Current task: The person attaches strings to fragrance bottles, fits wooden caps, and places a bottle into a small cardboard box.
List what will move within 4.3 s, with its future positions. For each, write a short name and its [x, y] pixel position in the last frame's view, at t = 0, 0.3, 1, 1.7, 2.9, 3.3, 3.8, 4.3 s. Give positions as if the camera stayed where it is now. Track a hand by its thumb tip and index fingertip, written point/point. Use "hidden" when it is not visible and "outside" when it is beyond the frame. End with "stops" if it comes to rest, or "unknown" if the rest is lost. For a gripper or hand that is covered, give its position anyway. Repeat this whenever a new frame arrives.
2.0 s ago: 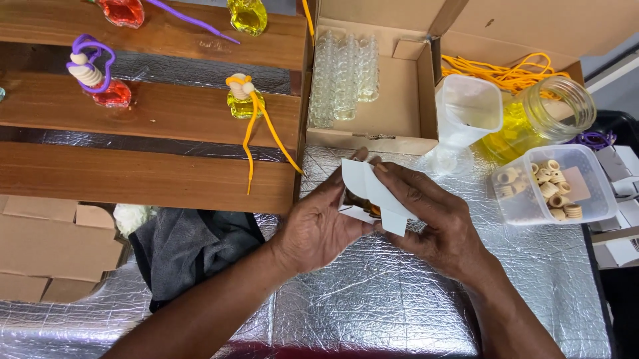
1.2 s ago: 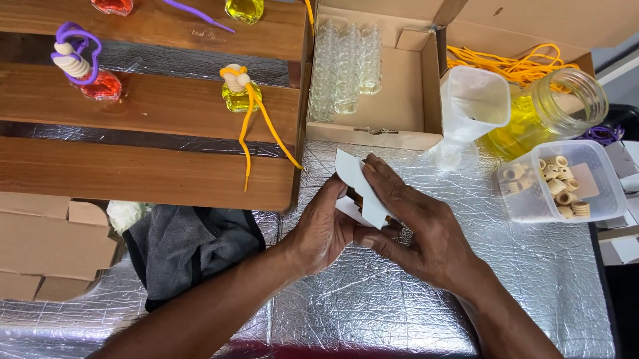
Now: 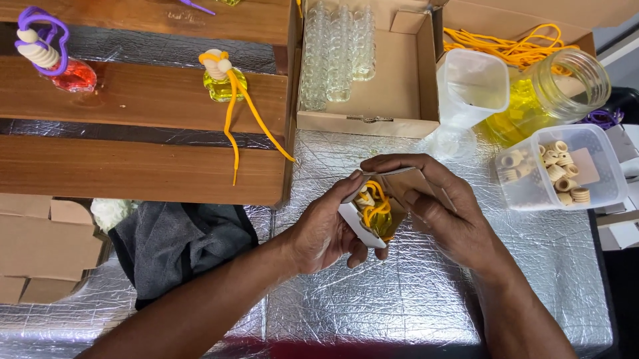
small white cardboard box: [381, 207] [381, 208] [380, 208] [378, 208] [358, 194] [355, 195] [359, 198] [363, 197]
left hand: [357, 174]/[396, 208] [358, 174]/[396, 207] [358, 174]/[396, 207] [359, 174]/[396, 206] [342, 159]/[387, 184] [336, 154]/[379, 184] [319, 151]/[381, 176] [320, 149]/[378, 164]
right hand: [405, 192]/[376, 169] [408, 196]/[380, 174] [409, 202]/[377, 172] [410, 196]/[382, 176] [398, 233]/[377, 188] [390, 232]/[377, 195] [376, 250]/[365, 179] [377, 227]/[374, 161]

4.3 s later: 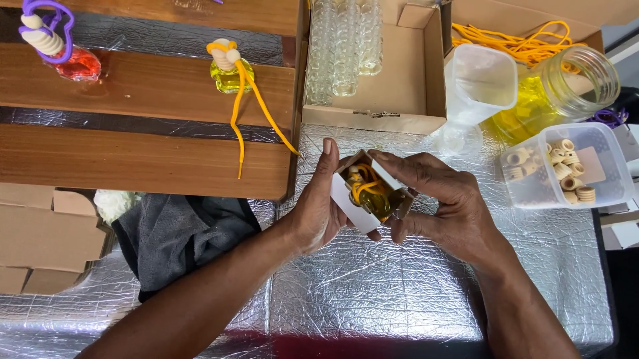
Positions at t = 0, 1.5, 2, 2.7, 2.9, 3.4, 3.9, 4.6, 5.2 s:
small white cardboard box: [369, 192] [384, 190] [386, 185] [384, 182] [381, 183] [356, 185] [385, 183] stops
left hand: [327, 143]/[384, 160] [348, 162]/[366, 178] [348, 158]/[363, 177] [346, 156]/[369, 170] [344, 154]/[374, 164] [327, 144]/[368, 155] [383, 215]/[374, 146] [388, 206]/[374, 148] [390, 208]/[375, 150]
right hand: [383, 223]/[381, 156] [413, 227]/[399, 194] [411, 197]/[418, 200] [421, 206]/[401, 189] [411, 208]/[400, 194] [352, 245]/[357, 168] [393, 215]/[395, 163] [399, 193]/[392, 152] [397, 190]/[393, 154]

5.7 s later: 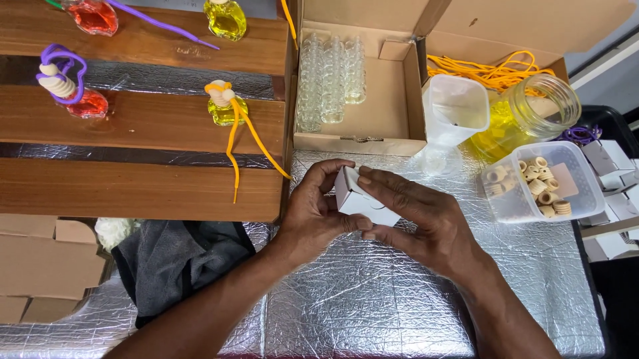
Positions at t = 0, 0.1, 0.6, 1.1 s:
small white cardboard box: [364, 198] [368, 199] [367, 187] [386, 208]
left hand: [367, 224]/[351, 167] [366, 227]/[354, 169] [358, 194]/[354, 156] [377, 212]/[371, 179]
right hand: [366, 235]/[364, 181] [368, 226]/[370, 183] [402, 228]/[430, 125] [412, 225]/[444, 138]

